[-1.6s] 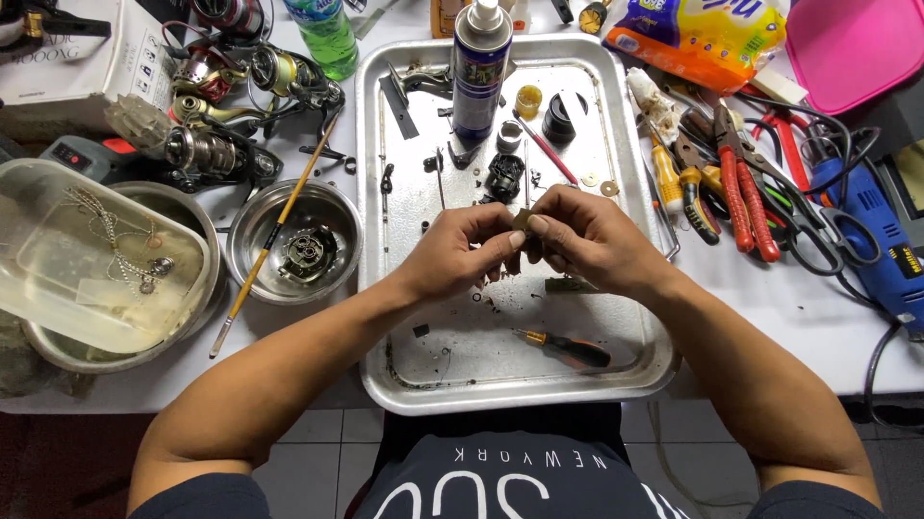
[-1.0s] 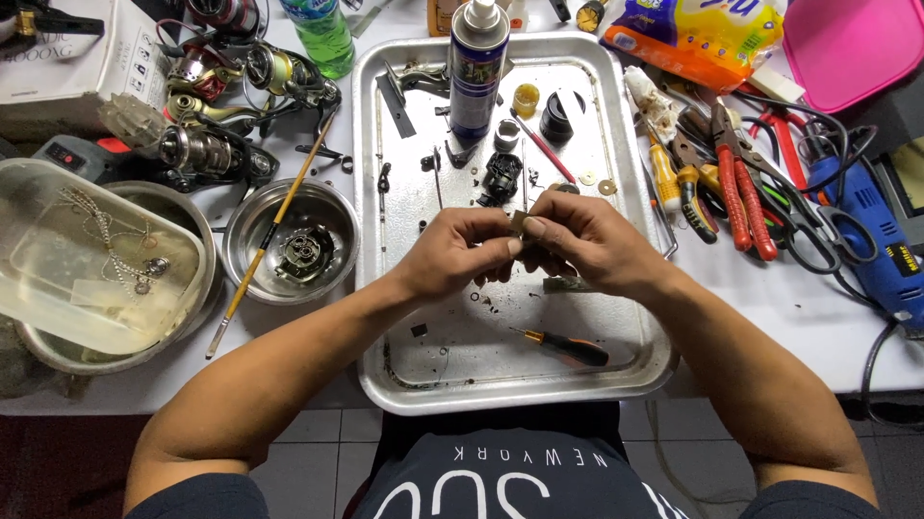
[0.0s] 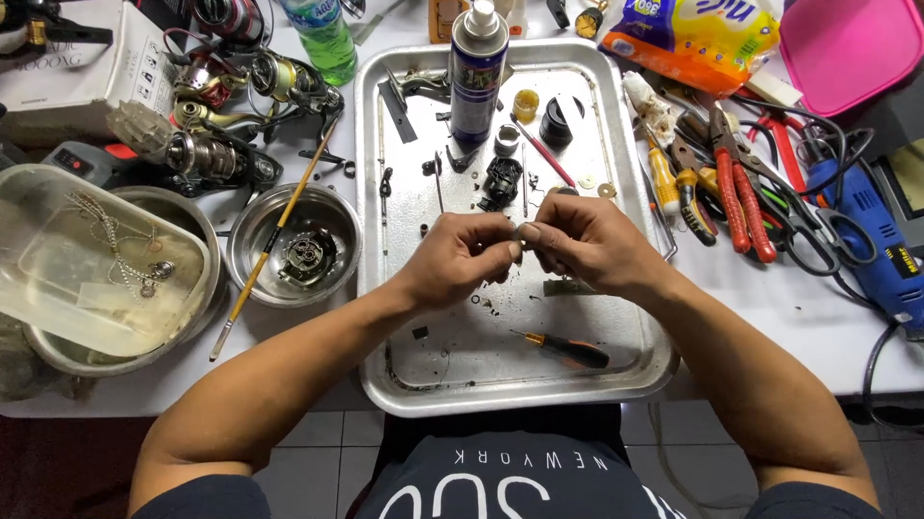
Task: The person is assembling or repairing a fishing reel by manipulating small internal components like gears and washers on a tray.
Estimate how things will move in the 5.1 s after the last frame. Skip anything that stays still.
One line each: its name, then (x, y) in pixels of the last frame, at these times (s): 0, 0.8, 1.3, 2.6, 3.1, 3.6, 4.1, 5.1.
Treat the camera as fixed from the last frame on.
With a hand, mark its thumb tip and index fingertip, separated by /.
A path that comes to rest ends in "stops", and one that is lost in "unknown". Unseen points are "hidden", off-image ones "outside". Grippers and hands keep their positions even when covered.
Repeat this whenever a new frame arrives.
small round metal washer: (517, 241) (509, 217) (517, 236) (521, 273) (514, 257) (521, 267) stops
small piece of sandpaper: (521, 234) (556, 210) (538, 223) hidden (553, 211) (521, 253) stops
left hand: (521, 245)/(524, 258) (502, 221)/(505, 238) (510, 243)/(507, 257) (510, 282)/(504, 293) (513, 271)/(496, 284) (513, 279)/(499, 292) (524, 281)/(511, 299) (520, 278)/(514, 293)
right hand: (524, 228)/(532, 249) (561, 206)/(540, 211) (548, 220)/(545, 215) (520, 265)/(531, 278) (565, 205)/(550, 218) (529, 257)/(532, 258) (516, 258)/(526, 274) (521, 256)/(532, 270)

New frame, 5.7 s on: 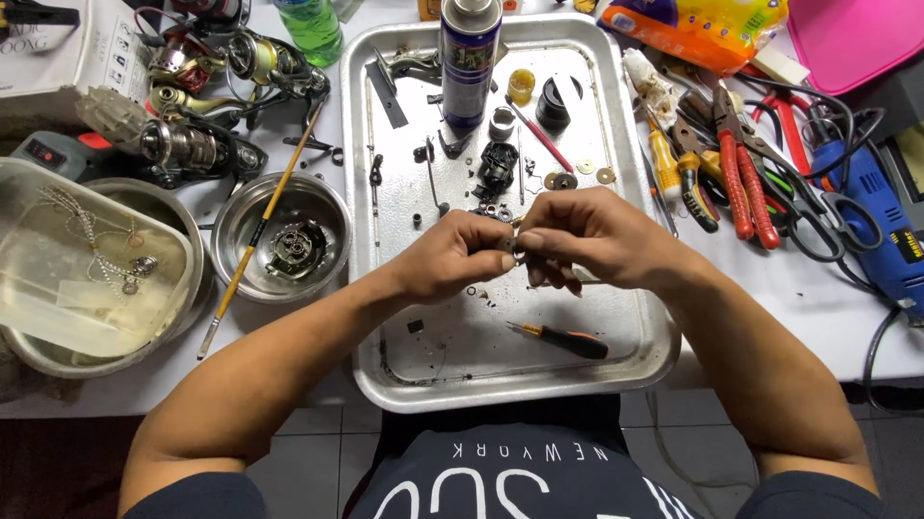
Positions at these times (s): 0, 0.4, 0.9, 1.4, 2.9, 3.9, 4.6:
small round metal washer: (517, 254) (505, 212) (515, 236) (513, 234) (508, 215) (516, 222) (509, 212)
small piece of sandpaper: (514, 241) (518, 234) (523, 227) (523, 226) (552, 195) (525, 219) (551, 186)
left hand: (514, 262)/(504, 278) (504, 225)/(505, 247) (512, 224)/(514, 253) (514, 220)/(512, 259) (497, 199)/(505, 232) (512, 226)/(519, 251) (502, 207)/(509, 237)
right hand: (522, 240)/(525, 258) (543, 218)/(523, 206) (527, 246)/(525, 243) (519, 248)/(529, 246) (553, 206)/(535, 192) (517, 236)/(522, 227) (562, 181)/(547, 177)

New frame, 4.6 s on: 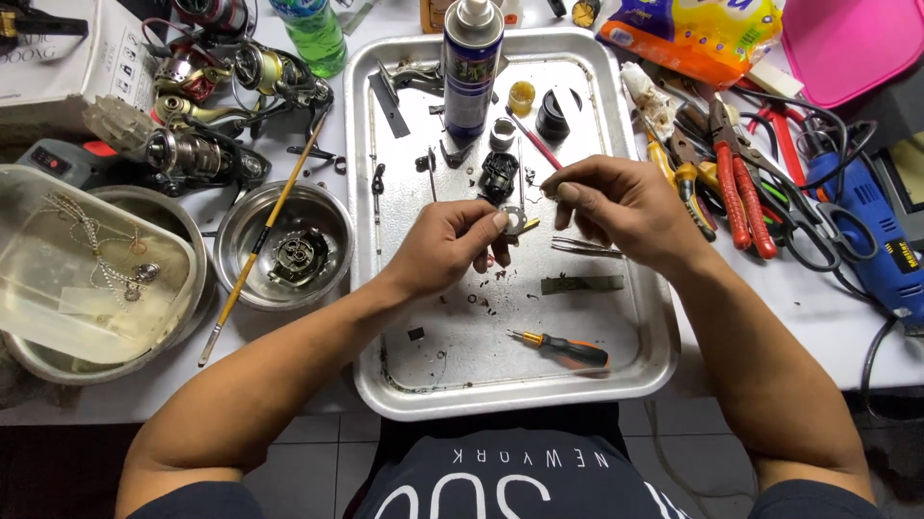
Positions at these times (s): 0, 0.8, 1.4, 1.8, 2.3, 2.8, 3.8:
small round metal washer: (511, 219) (519, 234) (515, 240) (512, 231) (508, 225) (512, 213) (520, 235)
small piece of sandpaper: (553, 193) (521, 222) (514, 227) (514, 225) hidden hidden (521, 226)
left hand: (504, 213)/(511, 244) (521, 241)/(527, 251) (527, 251)/(519, 261) (520, 246)/(517, 256) (513, 237)/(513, 244) (506, 213)/(513, 233) (523, 237)/(522, 257)
right hand: (564, 189)/(548, 184) (524, 220)/(532, 235) (517, 226)/(529, 249) (519, 224)/(524, 244) (546, 206)/(538, 217) (541, 213)/(544, 207) (523, 223)/(527, 236)

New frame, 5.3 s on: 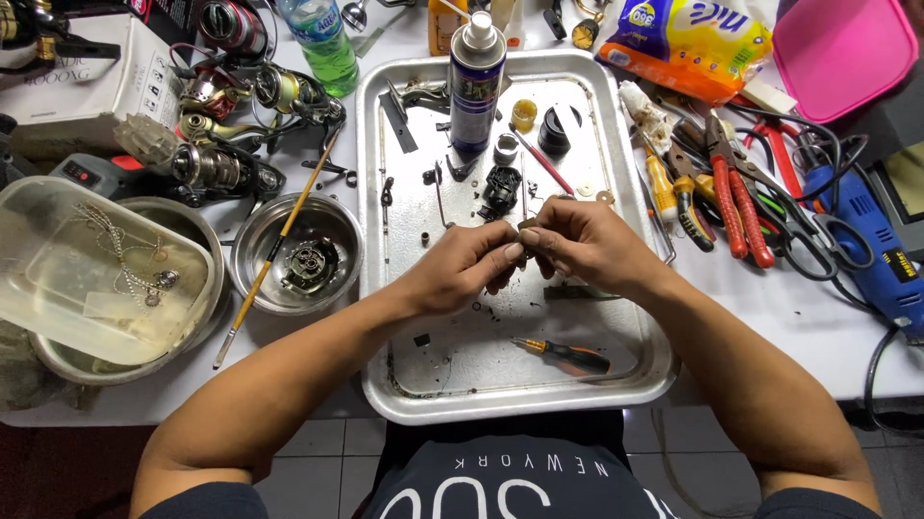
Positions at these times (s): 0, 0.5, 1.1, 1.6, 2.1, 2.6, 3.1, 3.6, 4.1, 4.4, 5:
small round metal washer: hidden (518, 238) (517, 247) (518, 246) (518, 251) (519, 253) (516, 237) (520, 243) (519, 259) stops
small piece of sandpaper: (525, 226) hidden hidden hidden (520, 242) hidden hidden hidden (522, 246) stops
left hand: (518, 245)/(520, 267) (513, 232)/(513, 259) (516, 251)/(518, 263) (513, 243)/(514, 259) (521, 256)/(519, 267) (521, 259)/(517, 273) (509, 243)/(511, 258) (520, 253)/(514, 265) (518, 268)/(514, 280) (518, 267)/(514, 281) (510, 261)/(517, 274)
right hand: (527, 235)/(529, 246) (528, 241)/(526, 247) (524, 240)/(526, 250) (530, 251)/(528, 256) (526, 250)/(527, 261) (523, 241)/(532, 266) (532, 248)/(532, 251) (530, 254)/(529, 225) (526, 258)/(528, 264) (526, 268)/(528, 265) (535, 254)/(533, 251)

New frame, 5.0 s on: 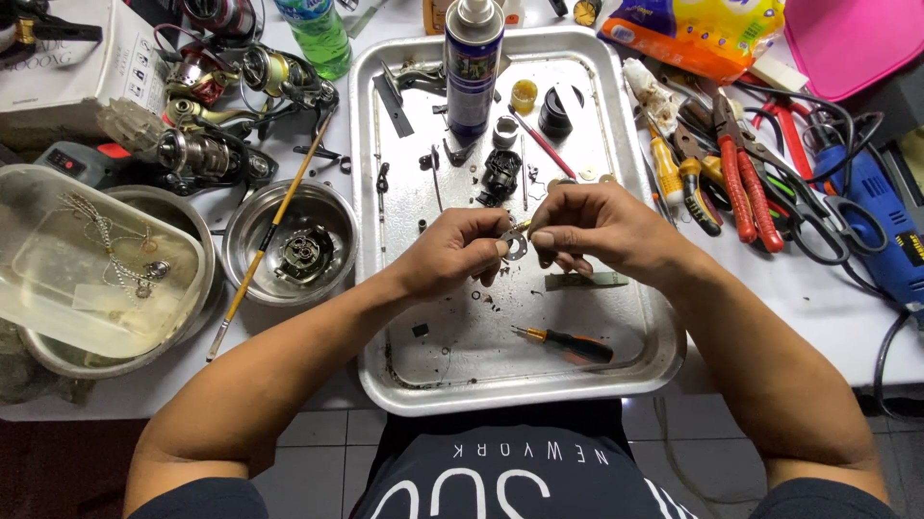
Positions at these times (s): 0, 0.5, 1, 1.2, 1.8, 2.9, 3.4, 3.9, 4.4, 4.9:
small round metal washer: (514, 245) (519, 246) (519, 254) (520, 250) (520, 242) (520, 251) (524, 268) (524, 256) (525, 265) (529, 265)
small piece of sandpaper: (526, 232) (528, 233) (519, 240) (517, 239) (527, 227) (522, 236) (521, 236) (520, 236) (508, 240) hidden
left hand: (509, 247)/(516, 260) (514, 251)/(515, 264) (519, 259)/(509, 274) (521, 255)/(513, 272) (515, 248)/(513, 259) (521, 260)/(505, 278) (516, 273)/(512, 286) (517, 262)/(506, 280) (521, 272)/(503, 282) (520, 276)/(504, 280)
right hand: (535, 240)/(533, 236) (531, 238)/(525, 225) (524, 249)/(529, 257) (524, 239)/(526, 249) (535, 229)/(530, 226) (520, 240)/(531, 253) (516, 259)/(532, 272) (521, 249)/(529, 258) (515, 249)/(537, 262) (510, 253)/(533, 261)

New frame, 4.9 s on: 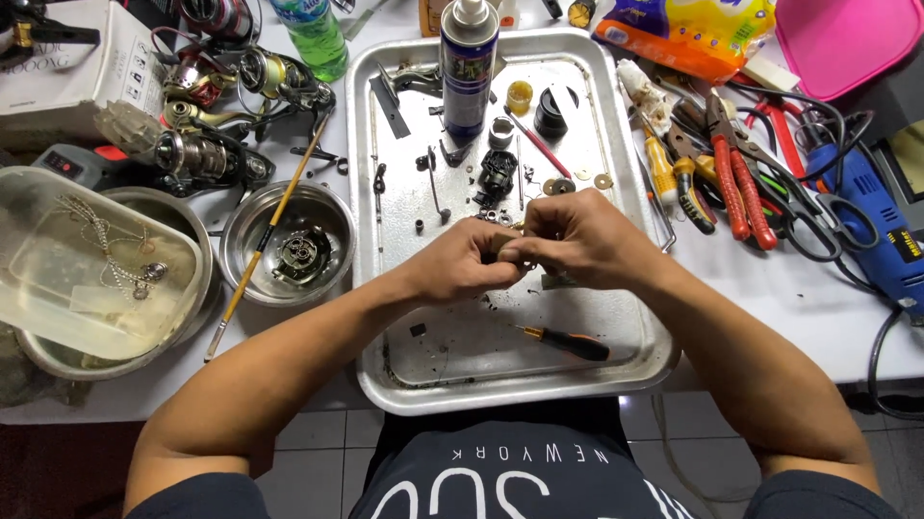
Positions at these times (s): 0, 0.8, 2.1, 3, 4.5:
small round metal washer: (525, 264) (521, 263) (522, 253) (515, 251) (512, 215)
left hand: (516, 275)/(500, 279) (518, 272)/(500, 282) (518, 265)/(502, 273) (521, 258)/(518, 272) (517, 231)/(515, 251)
right hand: (506, 252)/(529, 260) (512, 247)/(530, 252) (510, 242)/(531, 248) (516, 234)/(523, 246) (525, 224)/(517, 228)

